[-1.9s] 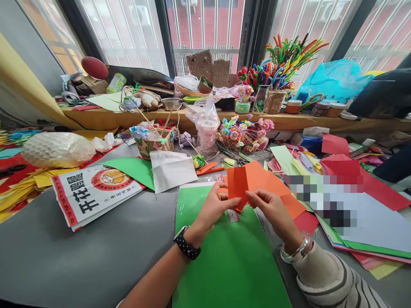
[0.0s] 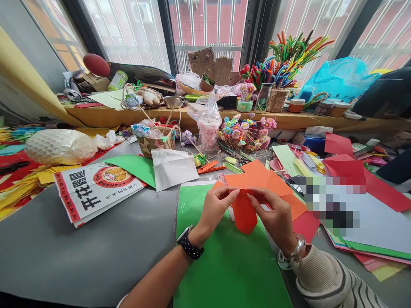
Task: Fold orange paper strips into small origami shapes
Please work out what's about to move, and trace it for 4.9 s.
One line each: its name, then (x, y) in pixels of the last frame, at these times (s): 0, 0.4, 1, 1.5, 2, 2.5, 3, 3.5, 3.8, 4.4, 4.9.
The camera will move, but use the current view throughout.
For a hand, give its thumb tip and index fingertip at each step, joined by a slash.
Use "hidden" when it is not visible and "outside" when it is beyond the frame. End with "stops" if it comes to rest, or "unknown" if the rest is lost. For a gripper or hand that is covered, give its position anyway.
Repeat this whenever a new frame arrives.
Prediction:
folded orange origami paper: (244, 211) (245, 216) (243, 216) (242, 215) (240, 220) (242, 213) (242, 214) (243, 219) stops
left hand: (240, 192)/(241, 191) (238, 190)/(242, 193) (239, 191)/(240, 195) (239, 191)/(240, 195) (243, 195)/(243, 197) (245, 197)/(239, 190) (246, 202)/(239, 190) (249, 206)/(238, 192) (251, 209)/(241, 192) (251, 208)/(240, 194) (246, 198)/(234, 185)
right hand: (251, 198)/(247, 191) (252, 203)/(242, 196) (251, 206)/(239, 198) (250, 197)/(247, 198) (246, 203)/(242, 208) (249, 198)/(248, 205) (249, 199)/(251, 206) (248, 202)/(249, 206) (247, 202)/(250, 209) (248, 194)/(253, 208) (248, 199)/(244, 204)

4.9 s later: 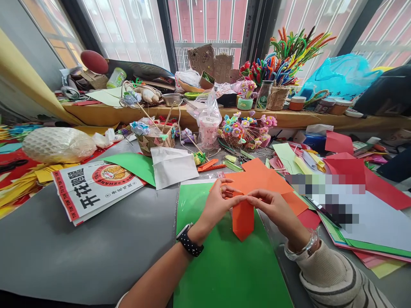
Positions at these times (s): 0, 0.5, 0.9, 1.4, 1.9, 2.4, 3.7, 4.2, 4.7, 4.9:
folded orange origami paper: (243, 218) (240, 216) (240, 213) (241, 214) (244, 215) (240, 182) (241, 180) stops
left hand: (246, 196)/(235, 184) (240, 191)/(225, 180) (237, 188)/(222, 180) (238, 188)/(224, 179) (251, 208)/(242, 189) (244, 192)/(238, 182) (241, 191)/(229, 179) (242, 193)/(231, 179) (243, 192)/(232, 180) (243, 193)/(233, 181)
right hand: (248, 197)/(244, 202) (247, 200)/(242, 203) (249, 200)/(247, 204) (246, 198)/(246, 204) (250, 195)/(248, 199) (256, 187)/(255, 191) (249, 200)/(244, 198) (249, 194)/(246, 196) stops

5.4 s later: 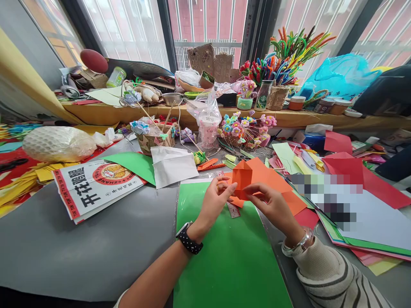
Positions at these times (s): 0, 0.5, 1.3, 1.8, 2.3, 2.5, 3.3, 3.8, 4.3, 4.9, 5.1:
folded orange origami paper: (241, 181) (237, 180) (235, 197) (237, 201) (241, 210) (247, 209) (246, 214) (243, 214) stops
left hand: (238, 185)/(231, 180) (238, 188)/(236, 183) (238, 192)/(240, 190) (241, 192)/(237, 189) (241, 191)/(239, 191) (242, 192)/(241, 195) (239, 188)/(241, 197) stops
right hand: (248, 195)/(245, 193) (251, 194)/(246, 190) (250, 191)/(249, 198) (247, 195)/(246, 186) (249, 195)/(242, 195) (250, 193)/(245, 192) (251, 202)/(238, 193) (250, 205)/(238, 194) stops

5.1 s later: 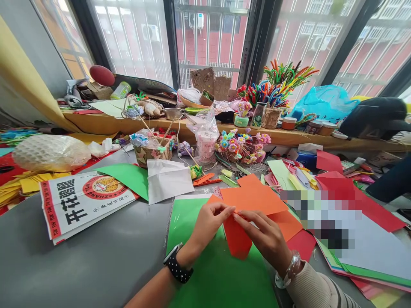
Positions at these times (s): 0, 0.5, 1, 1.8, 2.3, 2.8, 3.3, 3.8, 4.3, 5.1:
folded orange origami paper: (237, 236) (236, 233) (238, 238) (237, 245) (233, 246) (234, 250) (234, 242) (235, 239) stops
left hand: (234, 206)/(235, 216) (233, 205)/(232, 215) (237, 209)/(235, 218) (238, 214)/(236, 224) (236, 216)/(232, 225) (236, 218)/(232, 226) (233, 210)/(228, 221) (233, 208)/(230, 218) (233, 208)/(230, 218) (236, 211)/(233, 219)
right hand: (246, 226)/(233, 216) (239, 220)/(237, 211) (237, 221)/(235, 220) (236, 221)/(238, 233) (238, 223)/(236, 231) (239, 224)/(236, 230) (240, 225)/(234, 220) (242, 221)/(234, 216) (242, 224)/(233, 218) (240, 221)/(234, 223)

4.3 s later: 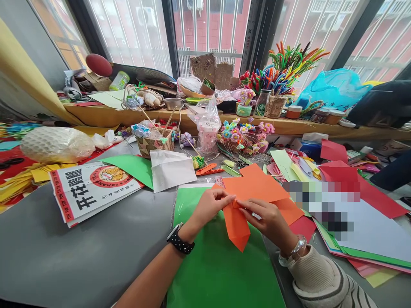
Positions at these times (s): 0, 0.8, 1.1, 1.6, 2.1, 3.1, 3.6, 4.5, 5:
left hand: (235, 196)/(232, 205) (238, 198)/(234, 206) (238, 198)/(234, 206) (238, 198)/(233, 208) (238, 198)/(234, 208) (238, 200)/(237, 206) (237, 196)/(235, 204) (242, 202)/(239, 207) (243, 207)/(239, 212)
right hand: (244, 210)/(235, 205) (241, 208)/(236, 210) (243, 207)/(236, 211) (241, 212)/(237, 207) (243, 210)/(237, 206) (241, 207)/(238, 211) (244, 205)/(239, 210) (245, 202)/(245, 213) (245, 204)/(245, 211)

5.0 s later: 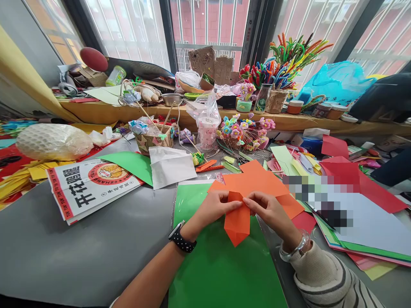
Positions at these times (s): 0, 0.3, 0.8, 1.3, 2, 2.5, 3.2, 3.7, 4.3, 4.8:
folded orange origami paper: (237, 219) (238, 224) (239, 223) (240, 225) (238, 220) (235, 214) (236, 216) (234, 182) (239, 182) (241, 185)
left hand: (244, 203)/(239, 208) (245, 207)/(238, 213) (244, 206)/(238, 212) (245, 208)/(232, 213) (244, 203)/(241, 207) (243, 199)/(240, 200) (242, 197)/(239, 206) (241, 195)/(240, 194) (241, 196)/(244, 196) (241, 196)/(242, 199)
right hand: (245, 200)/(246, 207) (245, 201)/(243, 204) (245, 200)/(241, 203) (244, 197)/(247, 208) (244, 197)/(247, 207) (245, 196)/(250, 208) (246, 196)/(248, 203) (246, 193)/(248, 199) (252, 193)/(251, 199) (248, 195)/(249, 201)

